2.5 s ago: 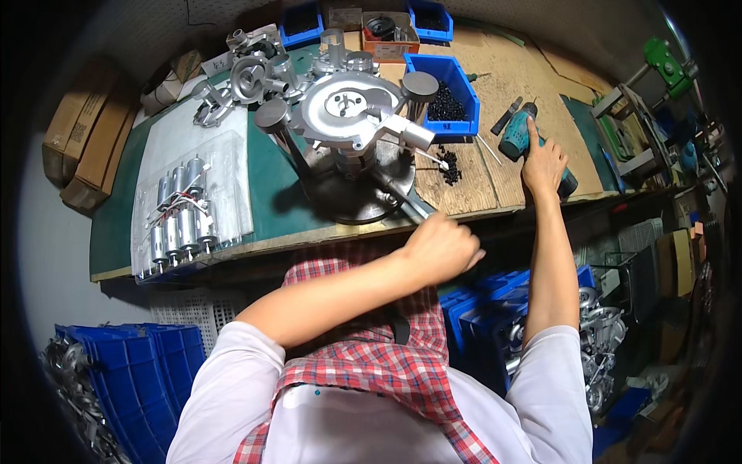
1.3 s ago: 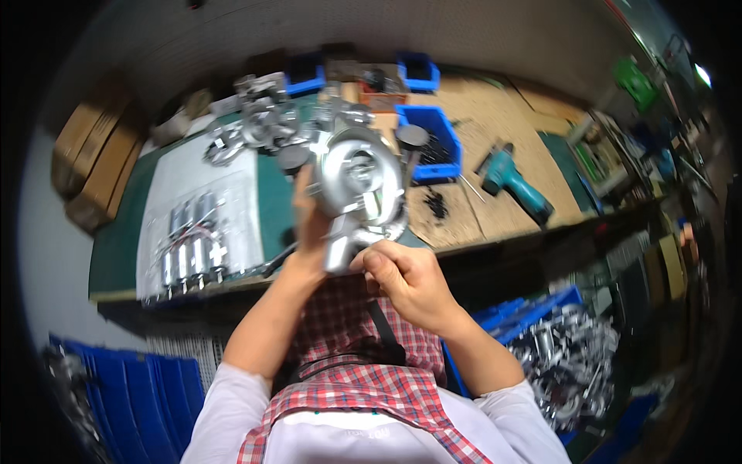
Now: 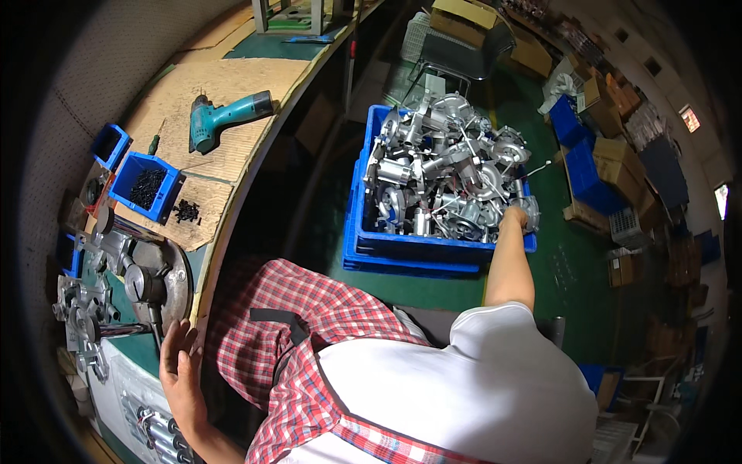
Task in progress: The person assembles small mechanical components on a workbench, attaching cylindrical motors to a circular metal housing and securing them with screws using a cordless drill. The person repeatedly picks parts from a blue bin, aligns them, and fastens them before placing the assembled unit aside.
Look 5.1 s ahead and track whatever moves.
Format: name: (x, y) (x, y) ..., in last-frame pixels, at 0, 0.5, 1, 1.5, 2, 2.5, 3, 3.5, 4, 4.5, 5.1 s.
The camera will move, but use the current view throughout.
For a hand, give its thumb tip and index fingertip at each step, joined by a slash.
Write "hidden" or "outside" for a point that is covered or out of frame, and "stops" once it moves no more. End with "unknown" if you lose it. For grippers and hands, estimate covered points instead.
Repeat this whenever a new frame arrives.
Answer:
silver housing with attached motor: (525, 213) (507, 222) hidden hidden hidden hidden hidden hidden hidden hidden hidden
cylindrical silver motor: outside outside outside outside outside hidden (168, 348) (238, 272) (245, 270) (248, 291) (233, 386)
round silver metal housing: (117, 247) (117, 247) (117, 247) (117, 247) (117, 247) (117, 247) (117, 247) (111, 252) (101, 259) (177, 446) (245, 383)
left hand: (181, 349)/(177, 324) (148, 420)/(132, 395) outside outside (181, 463)/outside unknown
right hand: (518, 212)/(522, 226) (405, 123)/(409, 102) (239, 233)/(221, 232) (276, 208)/(261, 204) (255, 231)/(245, 226) (217, 295)/(185, 298) (205, 343)/(179, 296) (253, 283)/(244, 248) (259, 279)/(250, 242) (259, 295)/(247, 253) (256, 386)/(221, 360)

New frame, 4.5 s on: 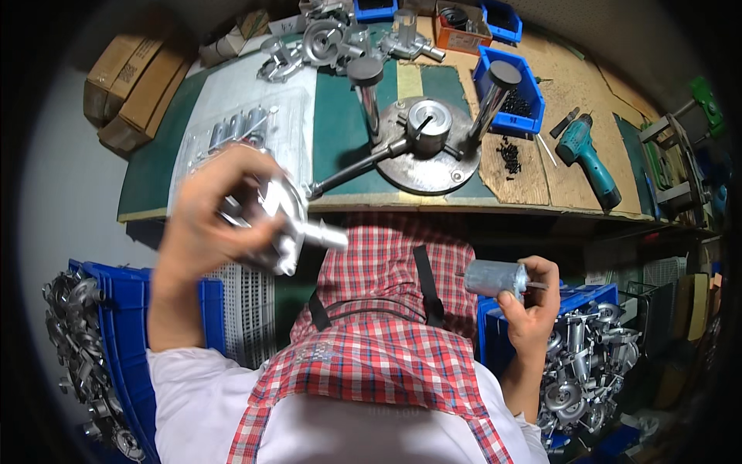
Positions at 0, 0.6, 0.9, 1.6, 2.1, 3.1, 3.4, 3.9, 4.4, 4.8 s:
cylindrical silver motor: (495, 280) (371, 275) (358, 275) (355, 270) hidden hidden hidden hidden hidden hidden
round silver metal housing: (269, 220) (349, 258) (363, 261) (361, 266) (396, 245) (387, 265) (341, 258) (372, 244) (385, 242) (385, 247)
small black screw: hidden hidden hidden hidden hidden hidden hidden (501, 168) (393, 233) (395, 235)
left hand: (279, 215)/(275, 176) (356, 286)/(347, 232) (376, 280)/(367, 240) (378, 302)/(359, 232) (334, 247)/(318, 214) (386, 276)/(368, 232) (358, 248)/(339, 213) (384, 237)/(369, 202) (394, 262)/(384, 232) (394, 250)/(391, 228)
right hand: (496, 293)/(522, 263) (378, 294)/(398, 253) (370, 291)/(371, 259) (367, 294)/(367, 263) (423, 219)/(404, 222) (396, 265)/(385, 253) (448, 216)/(452, 206) (500, 173)/(503, 170) (400, 234)/(400, 227) (407, 229)/(424, 220)

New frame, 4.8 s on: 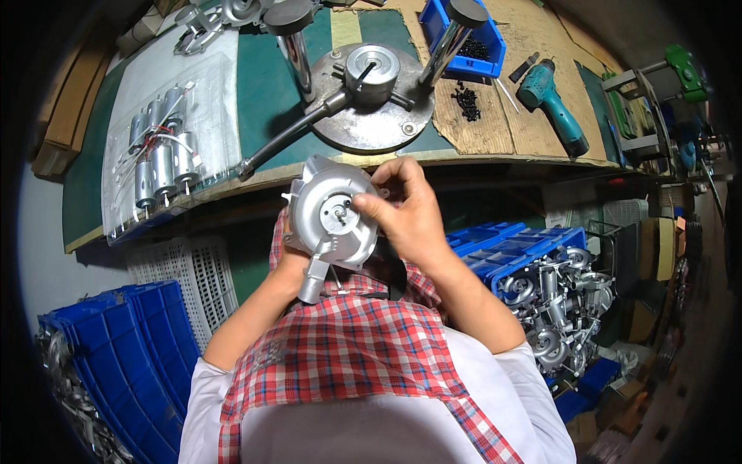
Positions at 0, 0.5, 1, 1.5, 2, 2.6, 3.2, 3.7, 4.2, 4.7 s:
teal cordless drill: (548, 102) (548, 102) (548, 102) (548, 102) (548, 102) (548, 102) (548, 102) (548, 102) (548, 98) (475, 249)
round silver metal housing: (336, 215) (330, 212) (331, 204) (329, 216) (320, 217) (326, 212) (331, 210) (314, 218) (291, 241) (298, 235)
small black screw: (347, 203) (339, 200) (339, 202) (340, 203) (328, 204) (335, 200) (345, 196) (326, 208) (315, 220) (307, 228)
small black screw: hidden hidden (327, 209) (323, 215) (309, 218) (315, 214) (327, 208) (308, 216) (299, 225) (293, 232)
small black screw: hidden hidden hidden hidden hidden (465, 88) (338, 225) (323, 229) (311, 237) (302, 243)
left hand: (347, 218)/(341, 193) (335, 209)/(327, 185) (343, 222)/(332, 199) (332, 209)/(330, 191) (320, 205)/(318, 186) (330, 208)/(328, 187) (342, 222)/(334, 196) (323, 219)/(314, 194) (283, 249)/(276, 224) (291, 239)/(283, 214)
right hand: (360, 195)/(379, 181) (456, 91)/(457, 87) (336, 210)/(338, 199) (359, 207)/(343, 175) (469, 105)/(468, 97) (463, 93)/(469, 85) (347, 229)/(350, 217) (365, 234)/(356, 208) (544, 110)/(561, 94) (450, 288)/(450, 254)

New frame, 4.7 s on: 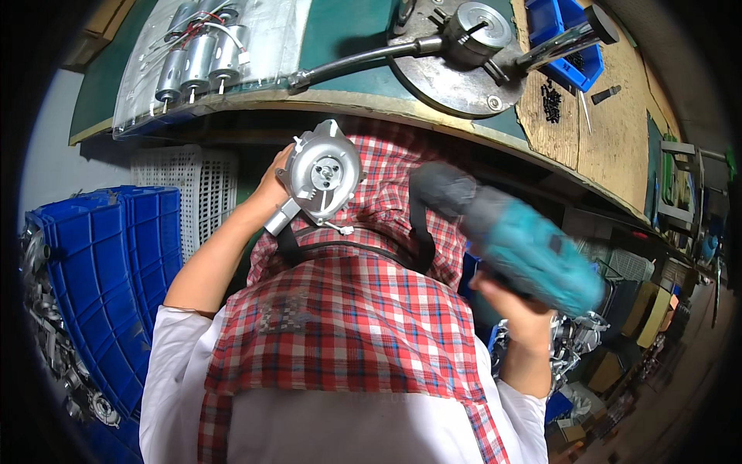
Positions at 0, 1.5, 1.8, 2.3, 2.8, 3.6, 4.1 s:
teal cordless drill: (522, 253) (456, 245) (452, 246) (440, 257) (452, 238) (450, 247) (447, 246)
left hand: (315, 176)/(314, 147) (325, 184)/(326, 156) (325, 188)/(326, 156) (327, 187)/(327, 153) (326, 186)/(327, 153) (321, 179)/(325, 145) (322, 177)/(327, 148)
right hand: (484, 283)/(495, 249) (433, 283)/(435, 258) (430, 279)/(431, 249) (426, 280)/(436, 225) (431, 277)/(434, 238) (432, 280)/(436, 248) (431, 274)/(433, 245)

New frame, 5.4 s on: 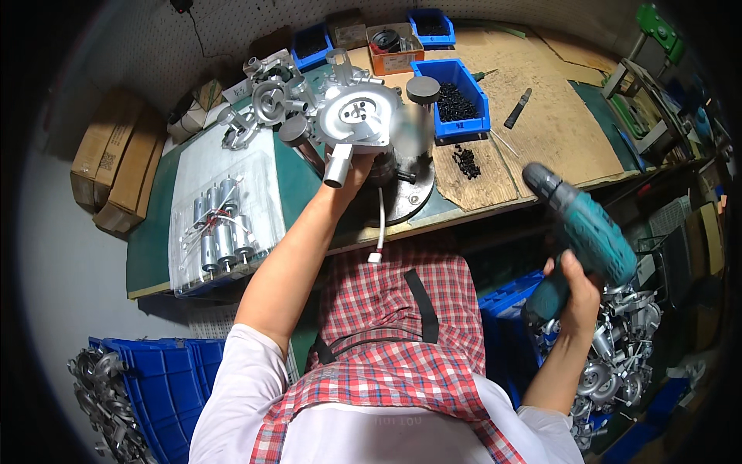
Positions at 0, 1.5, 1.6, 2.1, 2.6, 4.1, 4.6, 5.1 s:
teal cordless drill: (586, 241) (551, 148) (551, 148) (551, 148) (551, 148) (544, 147) outside outside
steel fixture lever: hidden (337, 238) (334, 234) (338, 242) (341, 241) (445, 190) stops
small black screw: (363, 106) (373, 110) (375, 109) (382, 107) (378, 107) (370, 108) hidden hidden
small black screw: (347, 113) (355, 111) (357, 110) (363, 108) (359, 108) (352, 110) hidden hidden
left hand: (383, 139)/(369, 113) (388, 151)/(386, 134) (389, 150)/(388, 134) (392, 143)/(389, 129) (390, 146)/(387, 134) (327, 202)/(313, 168) (416, 62)/(402, 1) (409, 49)/(391, 28)
right hand: (563, 255)/(565, 233) (326, 263)/(329, 268) (322, 259)/(325, 262) (321, 250)/(327, 245) (327, 257)/(328, 256) (548, 166)/(558, 136) (446, 24)/outside (412, 18)/outside

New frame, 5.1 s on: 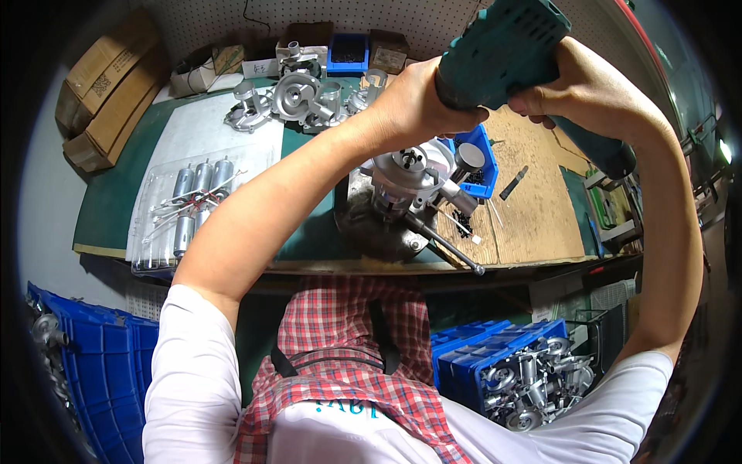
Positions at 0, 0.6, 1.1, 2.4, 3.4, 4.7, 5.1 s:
teal cordless drill: (510, 58) (474, 48) (466, 51) (477, 75) (489, 83) (473, 80) (465, 84)
left hand: (484, 122)/(469, 90) (471, 106)/(456, 79) (471, 103)/(449, 71) (501, 93)/(492, 44) (476, 123)/(471, 106) (482, 116)/(474, 96) (457, 122)/(454, 109)
right hand: (511, 106)/(518, 66) (512, 71)/(532, 37) (497, 60)/(511, 19) (508, 38)/outside (528, 76)/(550, 43) (495, 48)/(514, 3) (503, 53)/(520, 18)

